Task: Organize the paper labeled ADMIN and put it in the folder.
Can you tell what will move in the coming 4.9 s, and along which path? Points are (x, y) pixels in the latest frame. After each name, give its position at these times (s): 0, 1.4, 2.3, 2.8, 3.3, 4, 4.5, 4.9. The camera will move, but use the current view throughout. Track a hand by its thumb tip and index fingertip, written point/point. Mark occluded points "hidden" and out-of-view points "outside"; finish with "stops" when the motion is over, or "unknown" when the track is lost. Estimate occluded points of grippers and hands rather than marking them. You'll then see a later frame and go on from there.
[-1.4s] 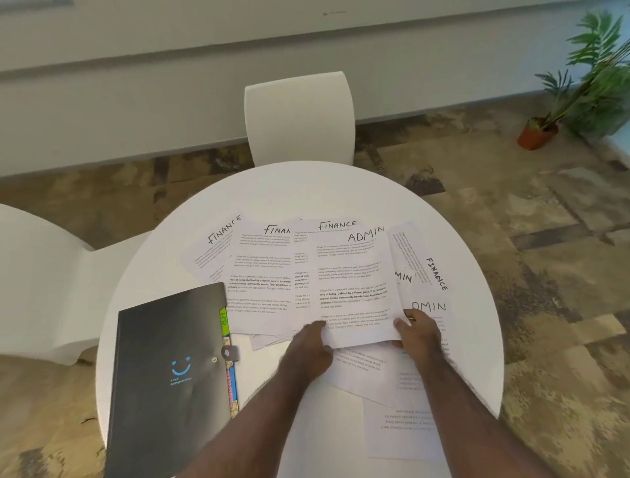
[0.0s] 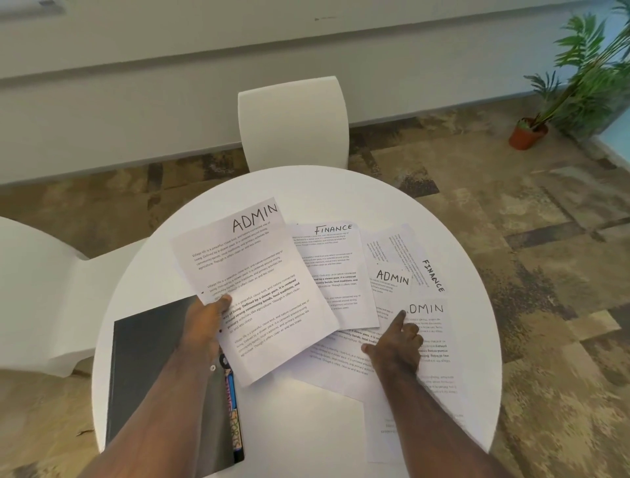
paper labeled ADMIN: (256, 291) (238, 289) (257, 289) (291, 296) (270, 338) hidden hidden hidden
paper labeled ADMIN: (413, 379) (365, 349) (428, 302) (431, 277) (346, 320) (294, 293) (295, 286) (296, 285)
paper labeled ADMIN: hidden (402, 386) (402, 386) (402, 386) (402, 386) (418, 375) (415, 375) (432, 368)
left hand: (232, 298)/(227, 287) (212, 298)/(208, 282) (229, 295)/(227, 281) (256, 285)/(257, 274) (290, 278)/(302, 280) (251, 291)/(252, 275) (254, 284)/(256, 267) (252, 283)/(253, 267)
right hand: (360, 345)/(407, 313) (381, 296)/(408, 266) (515, 253)/(512, 261) (503, 209)/(504, 206) (389, 246)/(388, 251) (412, 351)/(435, 301) (421, 351)/(453, 302) (484, 347)/(486, 333)

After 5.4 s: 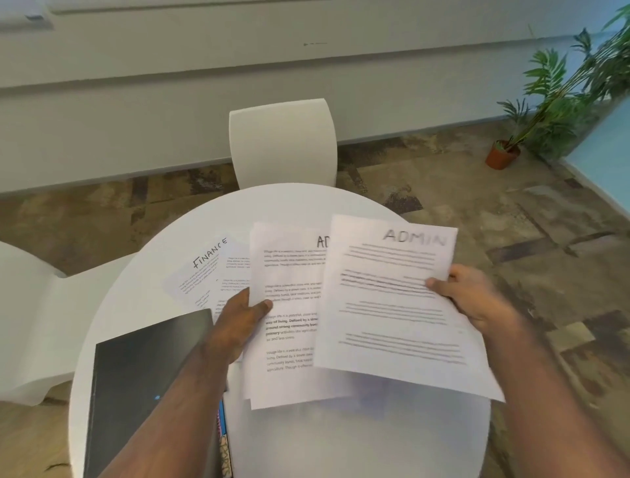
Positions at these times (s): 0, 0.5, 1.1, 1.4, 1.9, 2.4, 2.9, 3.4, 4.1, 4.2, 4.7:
paper labeled ADMIN: (396, 304) (325, 307) (285, 306) (278, 302) (273, 295) (282, 292) hidden hidden hidden hidden hidden
paper labeled ADMIN: hidden hidden (365, 350) (363, 353) (387, 349) (473, 305) (325, 318) (325, 310) (330, 339) (330, 341) (352, 342)
left hand: (271, 305)/(274, 293) (268, 288)/(284, 291) (249, 313)/(250, 295) (243, 312)/(244, 293) (244, 305)/(244, 288) (253, 302)/(253, 286) (287, 305)/(297, 305) (282, 303)/(286, 290) (297, 347)/(289, 321) (297, 347)/(288, 321) (200, 383)/(192, 364)
right hand: (428, 286)/(423, 275) (360, 285)/(368, 266) (381, 316)/(387, 283) (375, 317)/(387, 276) (427, 283)/(429, 285) (529, 225)/(527, 224) (373, 252)/(386, 244) (362, 300)/(361, 285) (346, 360)/(364, 330) (348, 361)/(366, 328) (374, 352)/(376, 340)

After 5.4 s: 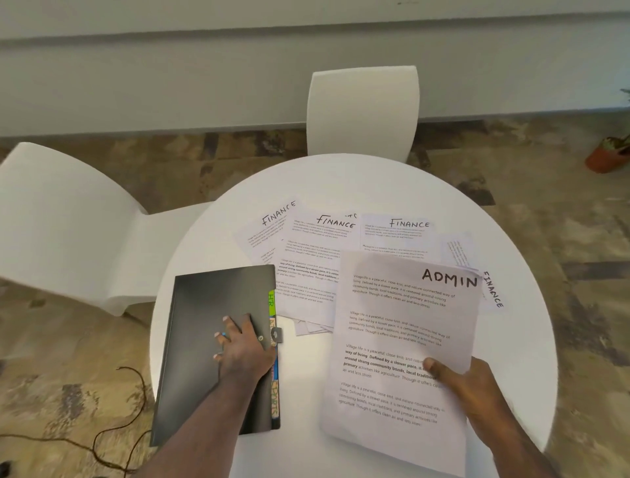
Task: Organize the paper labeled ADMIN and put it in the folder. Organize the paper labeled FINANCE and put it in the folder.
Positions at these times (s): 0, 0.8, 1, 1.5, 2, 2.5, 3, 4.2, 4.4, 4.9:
black folder with smiley logo: (219, 353) (210, 345) (206, 340) (211, 333) (206, 331) (212, 326) (217, 330) (229, 326) stops
paper labeled ADMIN: (404, 357) (376, 352) (372, 347) (342, 329) (279, 327) (252, 320) (257, 324) hidden hidden hidden
paper labeled FINANCE: (397, 241) (397, 241) (397, 241) (397, 241) (397, 241) (397, 241) (397, 241) (406, 257) (414, 261) (417, 270)
paper labeled FINANCE: (313, 266) (313, 266) (313, 266) (313, 266) (313, 266) (313, 266) (313, 266) (327, 260) (328, 250) (379, 220)
left hand: (273, 343)/(245, 320) (239, 322)/(227, 316) (257, 335)/(215, 305) (228, 326)/(222, 289) (226, 322)/(222, 286) (232, 316)/(223, 281) (247, 311)/(240, 292) (327, 325)/(330, 291) (326, 304)/(336, 296) (376, 279)/(378, 270)
right hand: (426, 362)/(426, 351) (399, 355)/(400, 346) (396, 351)/(396, 343) (363, 328)/(367, 313) (300, 322)/(303, 305) (261, 316)/(270, 300) (260, 335)/(270, 319) (429, 299)/(433, 299) (441, 306)/(438, 305) (433, 319)/(431, 312)

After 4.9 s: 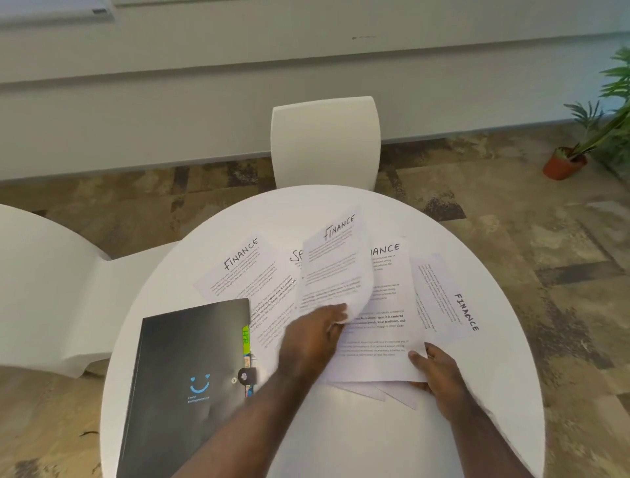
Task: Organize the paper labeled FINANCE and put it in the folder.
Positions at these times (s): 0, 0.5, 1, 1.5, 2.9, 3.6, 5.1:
paper labeled FINANCE: (382, 315) (358, 266) (387, 257) (384, 266) hidden hidden hidden
paper labeled FINANCE: (335, 268) (365, 330) (403, 338) (399, 347) hidden hidden hidden
paper labeled FINANCE: (256, 291) (256, 291) (261, 296) (258, 283) (371, 341) (510, 340) hidden
paper labeled FINANCE: (441, 298) (441, 298) (441, 298) (441, 298) (441, 298) (403, 309) (389, 334)
left hand: (343, 323)/(346, 313) (394, 401)/(386, 372) (295, 350)/(278, 314) (281, 317)/(283, 302) (340, 388)/(352, 366) (376, 359)/(379, 324) (408, 403)/(390, 365)
right hand: (411, 355)/(408, 346) (397, 369)/(394, 357) (445, 369)/(441, 355) (440, 375)/(435, 362) (409, 375)/(406, 365) (522, 400)/(520, 386) (418, 346)/(408, 351)

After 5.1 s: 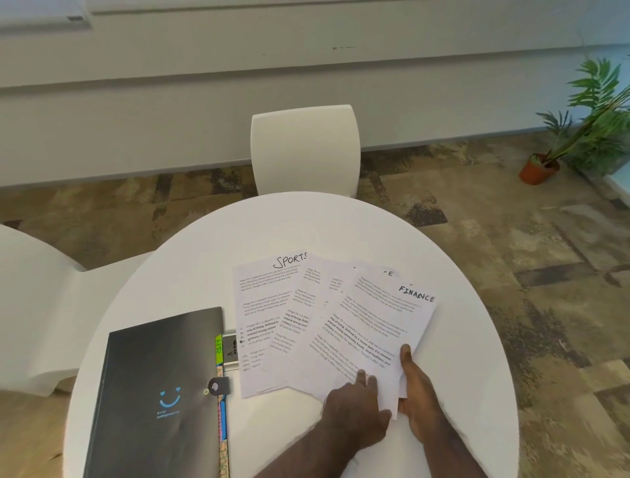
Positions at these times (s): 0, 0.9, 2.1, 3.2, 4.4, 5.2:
black folder with smiley logo: (159, 399) (159, 399) (159, 399) (153, 416) (152, 394) (156, 377)
paper labeled FINANCE: (364, 340) (364, 294) (325, 317) (340, 335) (309, 345) (320, 343)
left hand: (384, 410)/(367, 372) (315, 285)/(312, 264) (298, 315)/(297, 292) (218, 400)/(193, 370) (183, 373)/(150, 357) (160, 372)/(156, 358)
right hand: (395, 351)/(385, 356) (385, 323)/(390, 305) (357, 319)/(366, 304) (373, 326)/(373, 315) (346, 331)/(346, 318) (355, 330)/(353, 320)

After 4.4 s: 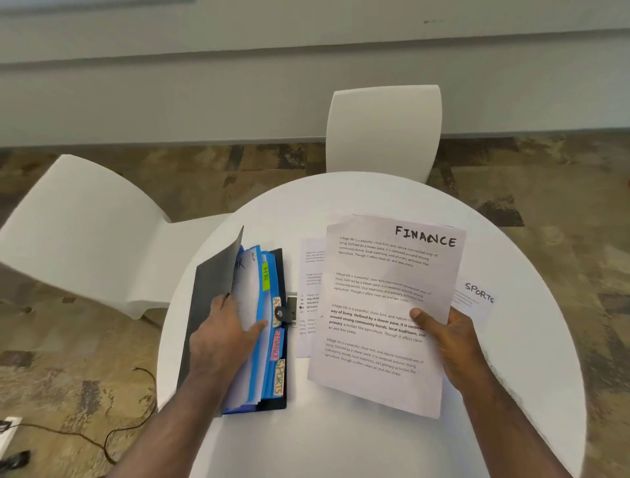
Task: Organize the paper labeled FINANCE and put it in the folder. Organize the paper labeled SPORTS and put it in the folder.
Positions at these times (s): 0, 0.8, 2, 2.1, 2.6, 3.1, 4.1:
black folder with smiley logo: (234, 330) (237, 317) (232, 314) (229, 314) (234, 317) (237, 316) (239, 321)
paper labeled FINANCE: (386, 313) (397, 313) (311, 304) (302, 308) (273, 318) (274, 315) hidden
paper labeled SPORTS: (311, 294) (311, 294) (311, 294) (311, 294) (311, 294) (311, 294) (331, 276)
paper labeled SPORTS: (373, 357) (373, 357) (373, 357) (373, 357) (373, 357) (373, 357) (378, 301)
paper labeled SPORTS: (474, 298) (474, 298) (474, 298) (474, 298) (474, 298) (474, 298) (436, 361)
left hand: (258, 319)/(232, 300) (240, 314)/(237, 302) (239, 322)/(247, 285) (239, 323)/(245, 286) (246, 321)/(253, 286) (273, 327)/(266, 294) (354, 331)/(334, 297)
right hand: (412, 312)/(413, 300) (421, 312)/(422, 302) (340, 298)/(343, 285) (330, 300)/(333, 288) (269, 299)/(279, 285) (294, 296)/(294, 300) (447, 386)/(482, 378)

